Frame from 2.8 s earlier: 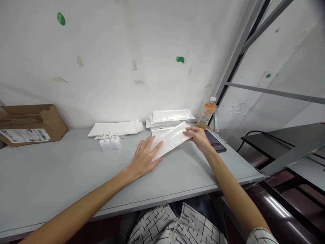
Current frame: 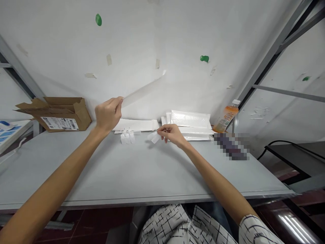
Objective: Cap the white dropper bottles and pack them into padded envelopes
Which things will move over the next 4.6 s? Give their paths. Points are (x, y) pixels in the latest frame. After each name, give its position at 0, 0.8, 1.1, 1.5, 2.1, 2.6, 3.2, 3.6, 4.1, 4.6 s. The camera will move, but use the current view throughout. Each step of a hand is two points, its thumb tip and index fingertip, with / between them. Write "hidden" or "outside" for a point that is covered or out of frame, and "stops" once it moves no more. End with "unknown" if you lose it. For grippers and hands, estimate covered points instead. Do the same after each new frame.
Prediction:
white padded envelope: (141, 89) (172, 148) (167, 150) (164, 149) (164, 149) (164, 148) (164, 149) (164, 149) (164, 150) (183, 123)
small white dropper bottle: (152, 136) (187, 144) (199, 146) (198, 144) (194, 146) hidden hidden hidden hidden hidden
small white dropper bottle: (156, 139) (190, 148) (202, 152) (201, 149) (199, 147) (198, 146) (191, 147) hidden hidden hidden
left hand: (120, 101)/(124, 103) (175, 164)/(176, 147) (178, 164)/(179, 147) (175, 159)/(176, 144) (175, 154)/(175, 143) (174, 153)/(175, 143) (174, 154)/(175, 145) (175, 154)/(175, 145) (174, 158)/(175, 145) (189, 131)/(191, 119)
right hand: (158, 133)/(158, 135) (201, 149)/(197, 149) (201, 146)/(201, 148) (204, 142)/(205, 144) (195, 146)/(195, 148) (201, 148)/(203, 147) (189, 149)/(189, 148) (189, 149)/(185, 148) (198, 141)/(195, 141) (224, 128)/(222, 128)

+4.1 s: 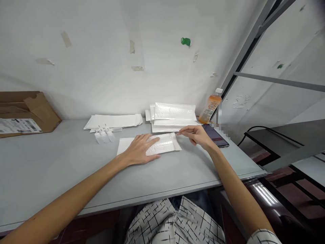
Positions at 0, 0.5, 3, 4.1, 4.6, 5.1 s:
white padded envelope: (149, 145) (169, 115) (171, 120) stops
white padded envelope: (114, 121) (114, 121) hidden (144, 144) stops
small white dropper bottle: hidden hidden (186, 137) (186, 145) stops
left hand: (158, 153)/(159, 139) (171, 124)/(173, 111) unknown
right hand: (181, 133)/(178, 134) (206, 118)/(205, 118) (182, 126)/(183, 128) (182, 135)/(183, 137) (172, 140)/(168, 140) (183, 141)/(186, 142)

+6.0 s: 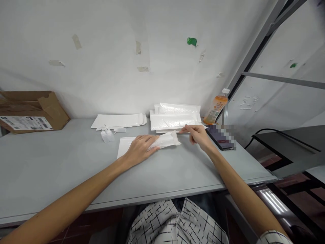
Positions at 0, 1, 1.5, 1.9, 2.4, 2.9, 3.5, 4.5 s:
white padded envelope: (149, 144) (172, 115) stops
white padded envelope: (120, 121) (120, 121) (120, 121) (118, 118) (116, 115) (120, 84) (156, 146) (147, 148)
small white dropper bottle: (121, 130) (121, 130) (121, 130) (121, 130) (119, 130) (141, 119) hidden (179, 140)
left hand: (158, 147)/(158, 138) (178, 121)/(177, 115) (112, 100)/(117, 99) unknown
right hand: (183, 125)/(181, 134) (196, 112)/(196, 113) (196, 110)/(194, 112) (128, 132)/(128, 127) (125, 132)/(124, 132) (147, 124)/(146, 124) (187, 130)/(186, 130) (177, 142)/(178, 141)

